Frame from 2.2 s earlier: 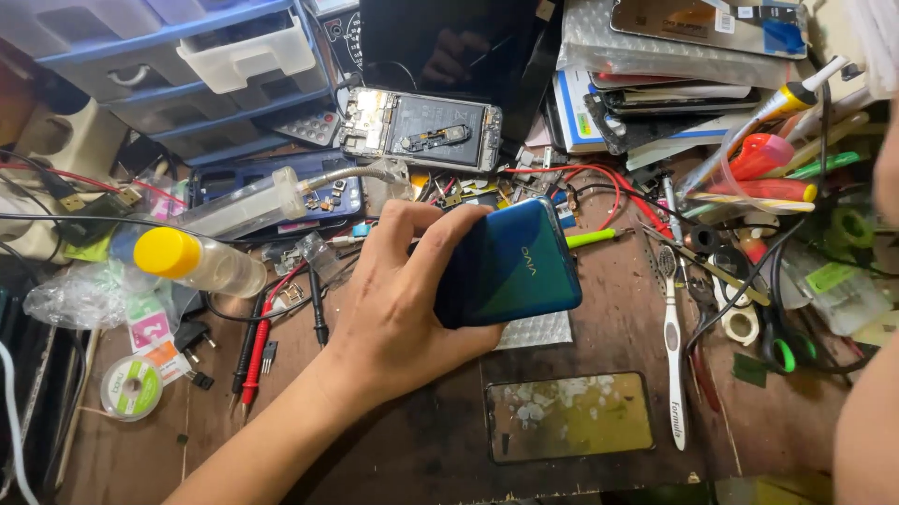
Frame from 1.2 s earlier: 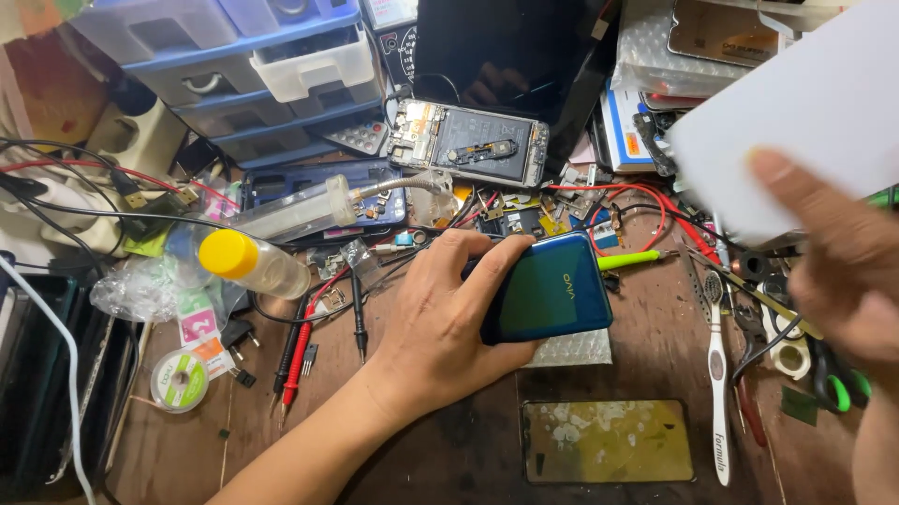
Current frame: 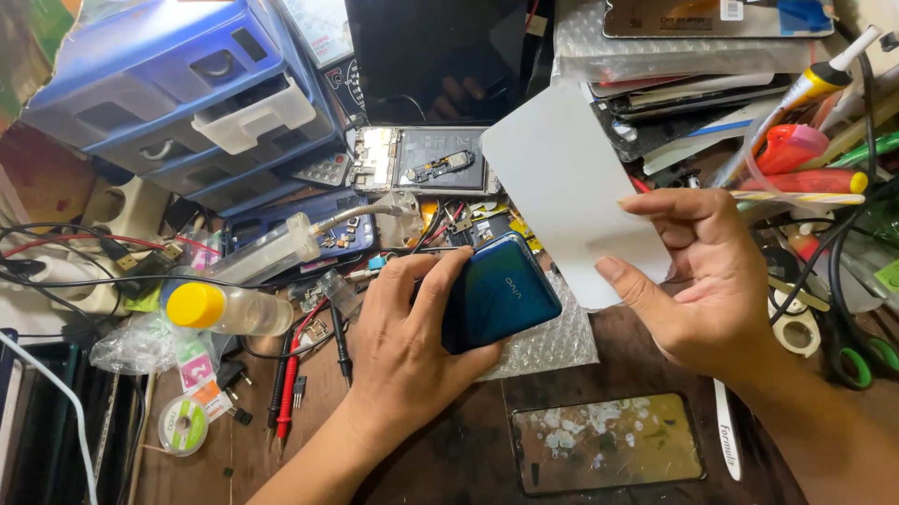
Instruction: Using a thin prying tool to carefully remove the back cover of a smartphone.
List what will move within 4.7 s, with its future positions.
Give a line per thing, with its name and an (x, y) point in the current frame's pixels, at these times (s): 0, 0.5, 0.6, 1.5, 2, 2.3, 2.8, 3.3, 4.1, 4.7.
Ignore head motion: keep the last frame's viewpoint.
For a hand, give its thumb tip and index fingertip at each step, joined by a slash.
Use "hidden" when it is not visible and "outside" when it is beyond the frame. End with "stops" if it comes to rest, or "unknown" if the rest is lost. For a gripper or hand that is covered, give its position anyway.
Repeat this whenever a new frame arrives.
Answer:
teal Vivo smartphone: (492, 295) (492, 299) (491, 298) (492, 291) (494, 287) (512, 308) (499, 298) (492, 293) (482, 284) (508, 308)
thin white plastic prying sheet: (575, 196) (554, 218) (554, 223) (570, 234) (572, 233) (567, 230) (561, 239) (564, 240) (575, 242) (569, 232)
left hand: (493, 336)/(465, 253) (491, 330)/(468, 253) (489, 329)/(465, 251) (489, 329)/(470, 249) (493, 326)/(467, 246) (514, 340)/(496, 260) (494, 333)/(479, 253) (489, 331)/(468, 252) (484, 322)/(455, 245) (498, 332)/(489, 263)
right hand: (603, 269)/(640, 206) (589, 288)/(613, 214) (587, 290)/(617, 210) (574, 304)/(603, 207) (577, 301)/(592, 224) (576, 286)/(592, 234) (576, 301)/(577, 229) (577, 308)/(583, 241) (576, 312)/(577, 263) (577, 281)/(589, 236)

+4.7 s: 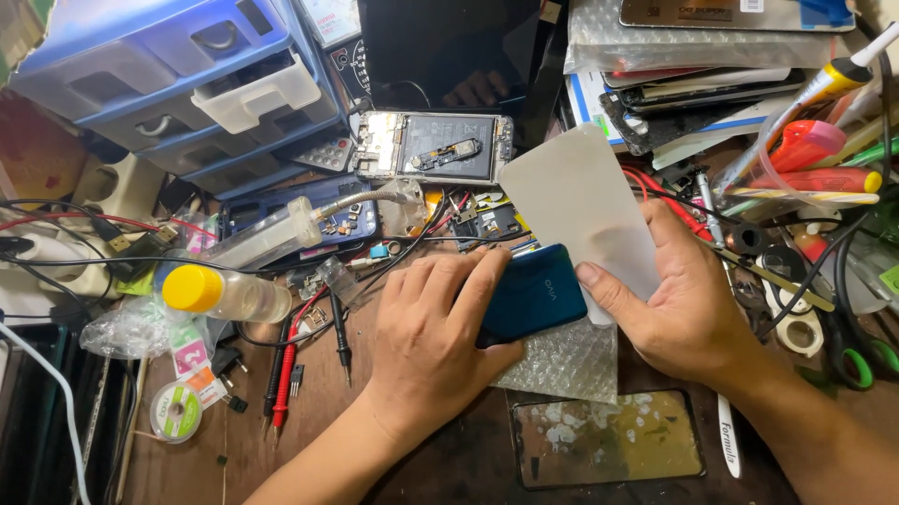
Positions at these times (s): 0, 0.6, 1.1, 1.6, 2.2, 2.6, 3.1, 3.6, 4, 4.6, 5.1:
teal Vivo smartphone: (520, 296) (501, 282) (498, 271) (513, 286) (507, 284) (503, 279) (494, 266) (480, 256) (499, 297) (496, 296) (500, 276)
thin white plastic prying sheet: (582, 222) (579, 233) (591, 224) (603, 202) (585, 224) (588, 222) (588, 230) (663, 175) (593, 204) (544, 262) (573, 236)
left hand: (507, 321)/(502, 250) (490, 313)/(478, 243) (494, 313)/(468, 235) (507, 316)/(489, 245) (501, 317)/(488, 242) (494, 313)/(480, 239) (491, 309)/(461, 227) (489, 287)/(440, 219) (500, 288)/(523, 306) (525, 320)/(546, 321) (459, 314)/(500, 303)
right hand: (588, 271)/(602, 226) (584, 304)/(583, 223) (587, 301)/(589, 206) (601, 277)/(631, 205) (588, 294)/(599, 215) (587, 299)/(595, 216) (585, 303)/(594, 218) (625, 264)/(659, 181) (618, 284)/(590, 256) (573, 334)/(547, 306) (578, 320)/(563, 280)

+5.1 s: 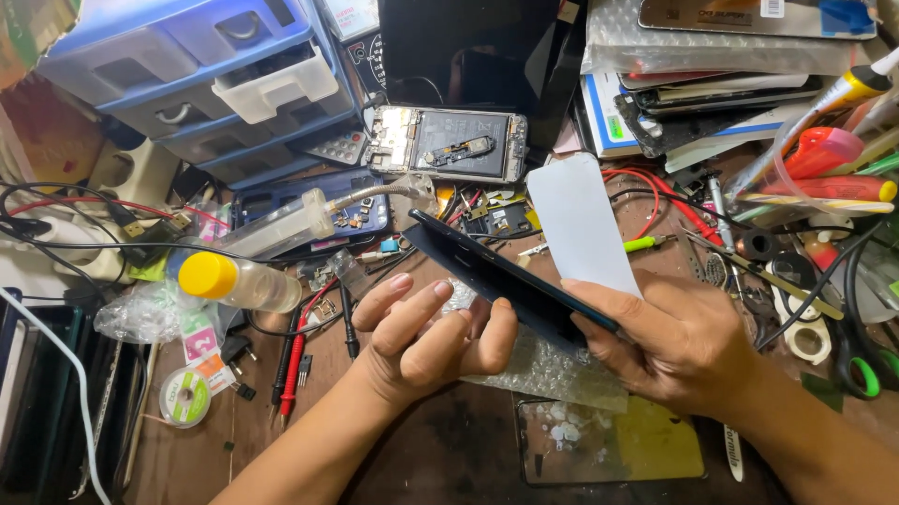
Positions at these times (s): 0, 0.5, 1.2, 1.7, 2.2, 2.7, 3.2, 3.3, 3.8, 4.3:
teal Vivo smartphone: (511, 279) (516, 278) (520, 278) (503, 308) (518, 286) (505, 306) (511, 299) (511, 299) (535, 301) (536, 277)
thin white plastic prying sheet: (586, 241) (590, 242) (587, 238) (587, 257) (587, 244) (584, 256) (570, 258) (567, 259) (711, 157) (650, 202)
left hand: (471, 315)/(513, 306) (476, 318)/(515, 316) (478, 312)/(520, 311) (455, 355)/(512, 340) (483, 328)/(517, 326) (468, 354)/(514, 340) (539, 323)/(564, 336) (545, 318)/(561, 329) (538, 350)/(524, 261) (543, 304)/(520, 238)
right hand: (588, 325)/(575, 285) (593, 320)/(578, 289) (595, 315)/(583, 287) (586, 347)/(575, 303) (595, 328)/(579, 294) (588, 348)/(576, 305) (594, 343)/(572, 311) (594, 343)/(573, 307) (662, 273)/(714, 201) (617, 284)/(644, 208)

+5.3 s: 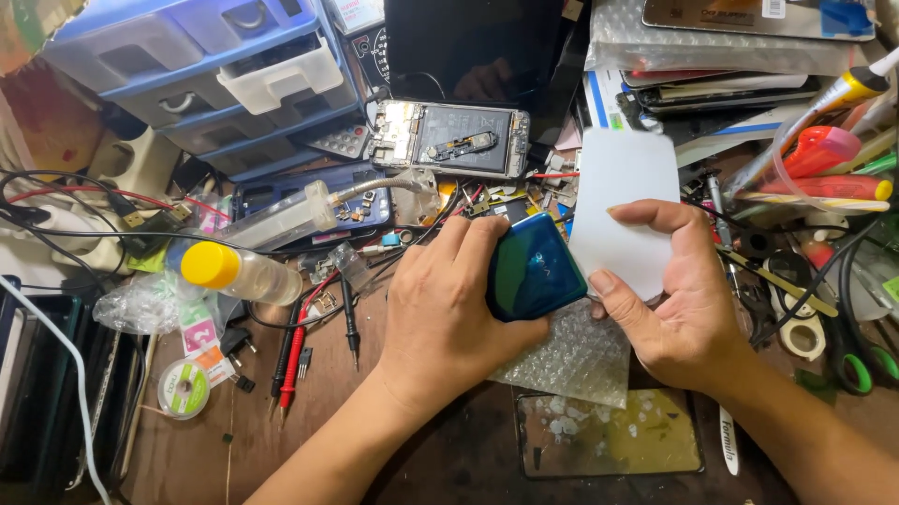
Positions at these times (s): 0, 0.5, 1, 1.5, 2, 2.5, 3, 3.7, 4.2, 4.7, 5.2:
teal Vivo smartphone: (524, 272) (485, 240) (524, 273) (535, 281) (530, 279) (505, 260) (517, 272) (521, 274) (522, 272) (529, 273) (519, 263)
thin white plastic prying sheet: (624, 215) (654, 210) (662, 189) (654, 193) (637, 213) (645, 219) (662, 204) (648, 222) (685, 212) (676, 217) (670, 221)
left hand: (537, 316)/(503, 234) (506, 285)/(452, 210) (537, 309)/(494, 242) (543, 313)/(506, 255) (539, 314)/(503, 246) (529, 301)/(475, 228) (532, 309)/(484, 242) (531, 309)/(485, 250) (548, 302)/(483, 248) (539, 305)/(489, 255) (546, 294)/(474, 231)
right hand: (599, 279)/(625, 215) (612, 282)/(653, 223) (607, 262)/(657, 204) (606, 264)/(645, 209) (603, 275)/(630, 219) (608, 285)/(640, 228) (617, 264)/(655, 221) (590, 282)/(626, 236) (611, 271)/(651, 232) (600, 277)/(634, 234) (594, 284)/(631, 240)

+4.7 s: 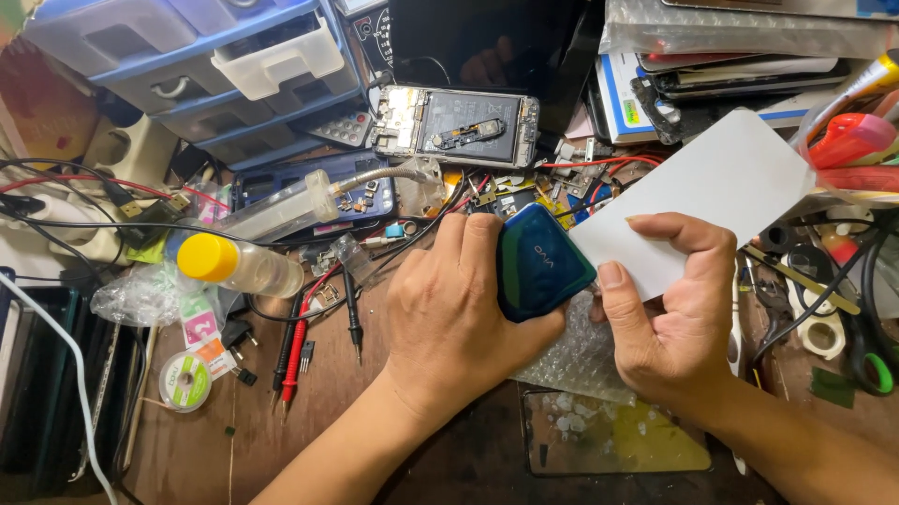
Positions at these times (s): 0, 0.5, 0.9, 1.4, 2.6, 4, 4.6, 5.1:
teal Vivo smartphone: (535, 267) (524, 256) (549, 241) (535, 249) (497, 252) (480, 244) stops
thin white plastic prying sheet: (691, 208) (684, 212) (737, 173) (682, 122) (646, 143) (656, 170) (676, 160) (653, 158)
left hand: (545, 299)/(494, 247) (552, 288)/(478, 222) (601, 278)/(503, 212) (584, 257)/(508, 214) (475, 178)/(476, 175) (426, 175)/(445, 173) (417, 179)/(436, 179) (469, 189)/(430, 193)
right hand: (610, 270)/(645, 226) (603, 278)/(643, 232) (623, 253)/(676, 205) (600, 199)/(628, 158) (563, 227)/(589, 188) (557, 272)/(588, 238) (564, 267)/(590, 234) (546, 265)/(557, 255)

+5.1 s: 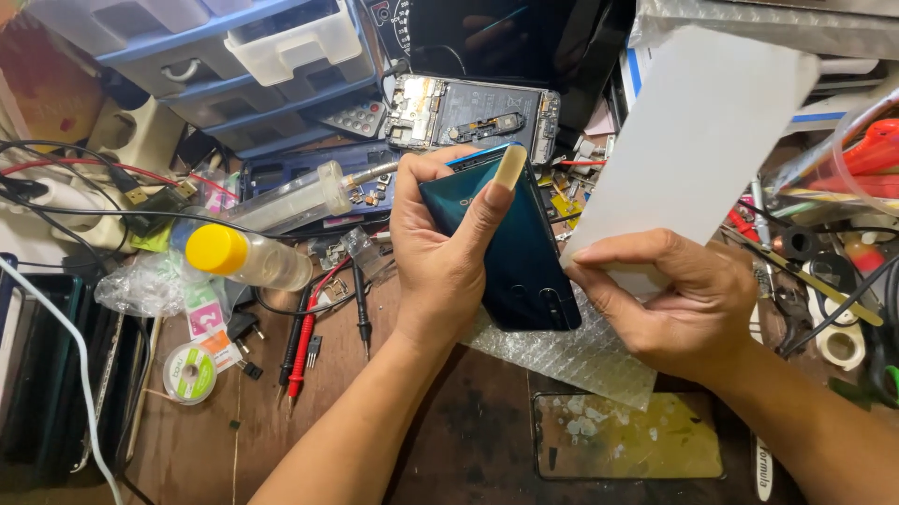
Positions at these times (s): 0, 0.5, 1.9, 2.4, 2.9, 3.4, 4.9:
teal Vivo smartphone: (506, 241) (513, 240) (515, 238) (526, 230) (530, 238) (535, 234) (543, 225)
thin white plastic prying sheet: (692, 159) (649, 168) (742, 134) (714, 185) (690, 182) (691, 170) (720, 160)
left hand: (499, 185)/(456, 187) (498, 178)/(459, 186) (499, 184)/(461, 190) (461, 194)/(501, 153) (527, 213)/(535, 151) (518, 205)/(531, 165) (488, 198)/(508, 175)
right hand: (571, 265)/(584, 256) (574, 278)/(581, 264) (611, 238)/(621, 217) (510, 342)/(579, 200) (538, 327)/(562, 193) (580, 306)/(562, 199) (600, 290)/(575, 189)

